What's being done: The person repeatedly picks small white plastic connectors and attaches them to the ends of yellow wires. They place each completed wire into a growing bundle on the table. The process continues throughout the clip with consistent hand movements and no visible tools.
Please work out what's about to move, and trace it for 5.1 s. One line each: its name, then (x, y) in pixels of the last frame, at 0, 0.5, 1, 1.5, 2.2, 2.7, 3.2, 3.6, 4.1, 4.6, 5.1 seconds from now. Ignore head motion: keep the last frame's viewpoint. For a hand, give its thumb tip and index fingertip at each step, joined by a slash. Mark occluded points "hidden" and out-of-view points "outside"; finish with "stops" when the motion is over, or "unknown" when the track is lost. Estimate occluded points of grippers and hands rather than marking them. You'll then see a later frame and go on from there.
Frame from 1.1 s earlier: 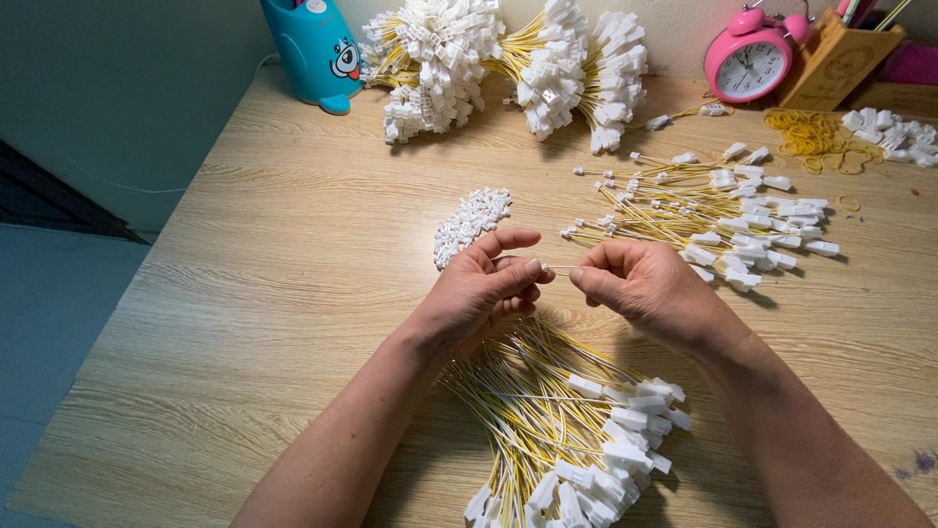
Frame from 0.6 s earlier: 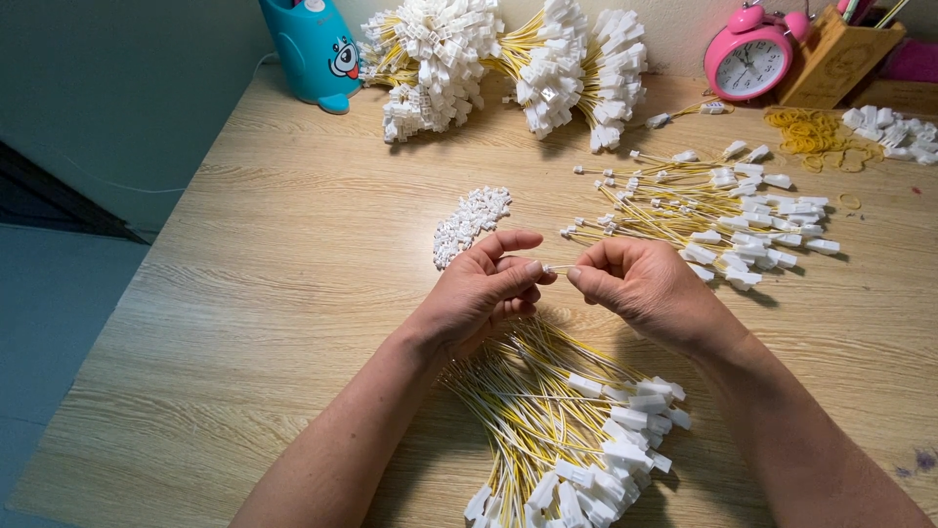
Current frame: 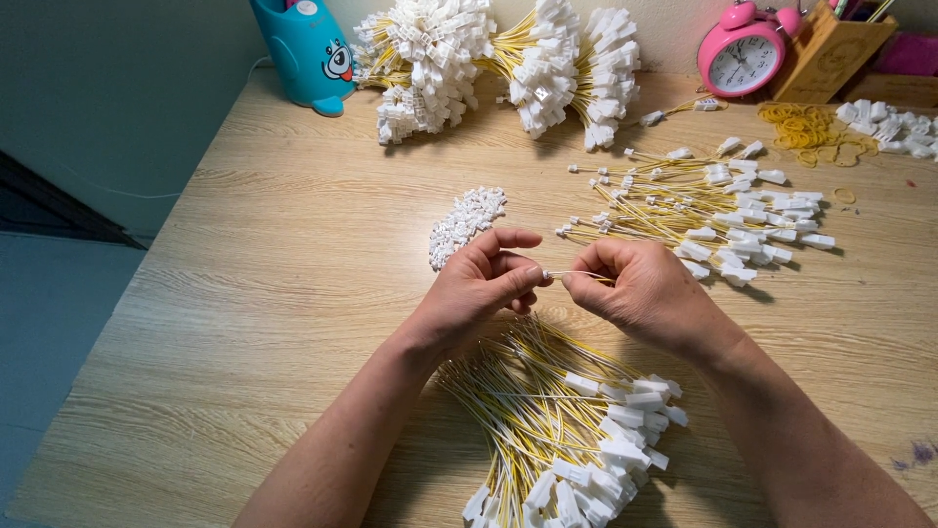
yellow and white wire with white plug: (598, 277) (599, 275) (640, 235) hidden hidden hidden hidden hidden hidden hidden hidden
small white plastic connector: (547, 274) (549, 275) (563, 229) hidden hidden hidden hidden hidden hidden hidden hidden
yellow and white wire with white plug: hidden hidden hidden (556, 363) (582, 222) (527, 258) (531, 256) (561, 259) (567, 266) (575, 261) (590, 278)
left hand: (541, 271)/(539, 241) (546, 274)/(542, 242) (544, 266)/(541, 229) (554, 289)/(566, 261) (450, 198)/(468, 192) (573, 280)/(574, 268) (572, 281)/(568, 282) (525, 236)/(526, 242) (547, 250)/(547, 258) (540, 245)/(545, 251) (559, 264)/(561, 265)
right hand: (568, 286)/(571, 285) (567, 283)/(568, 283) (632, 237)/(635, 215) (582, 387)/(586, 370) (662, 252)/(642, 276) (601, 281)/(586, 306) (598, 285)/(584, 307) (629, 276)/(617, 302) (562, 284)/(556, 277) (577, 254)/(573, 276) (570, 270)/(570, 273)

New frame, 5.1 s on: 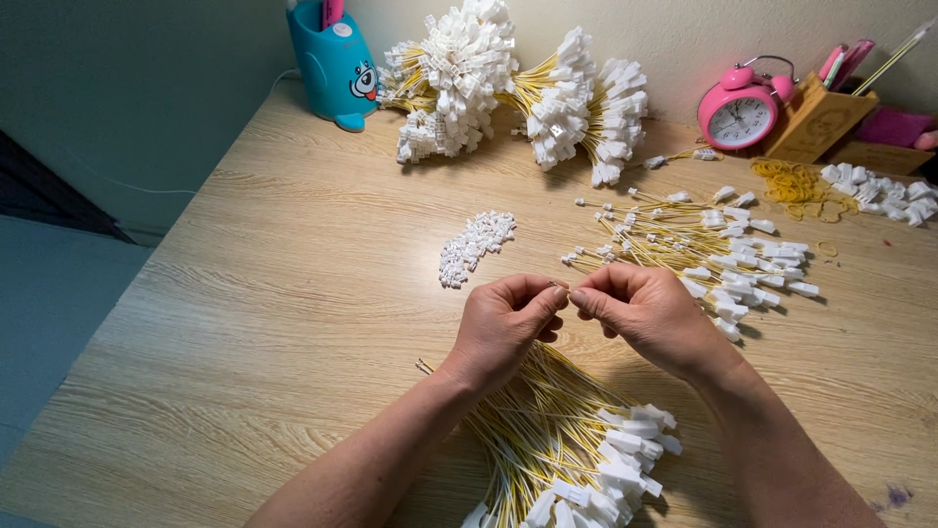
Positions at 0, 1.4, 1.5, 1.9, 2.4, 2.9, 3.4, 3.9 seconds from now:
yellow and white wire with white plug: (594, 305) (573, 306) (572, 306) (579, 308) (604, 302) (608, 304) stops
left hand: (565, 290)/(566, 291) (475, 276)/(460, 271) (478, 273)/(463, 269) (515, 267)/(514, 271) (531, 270)/(543, 268) (534, 277)/(547, 272) (538, 277)/(553, 274) (541, 279)/(553, 277)

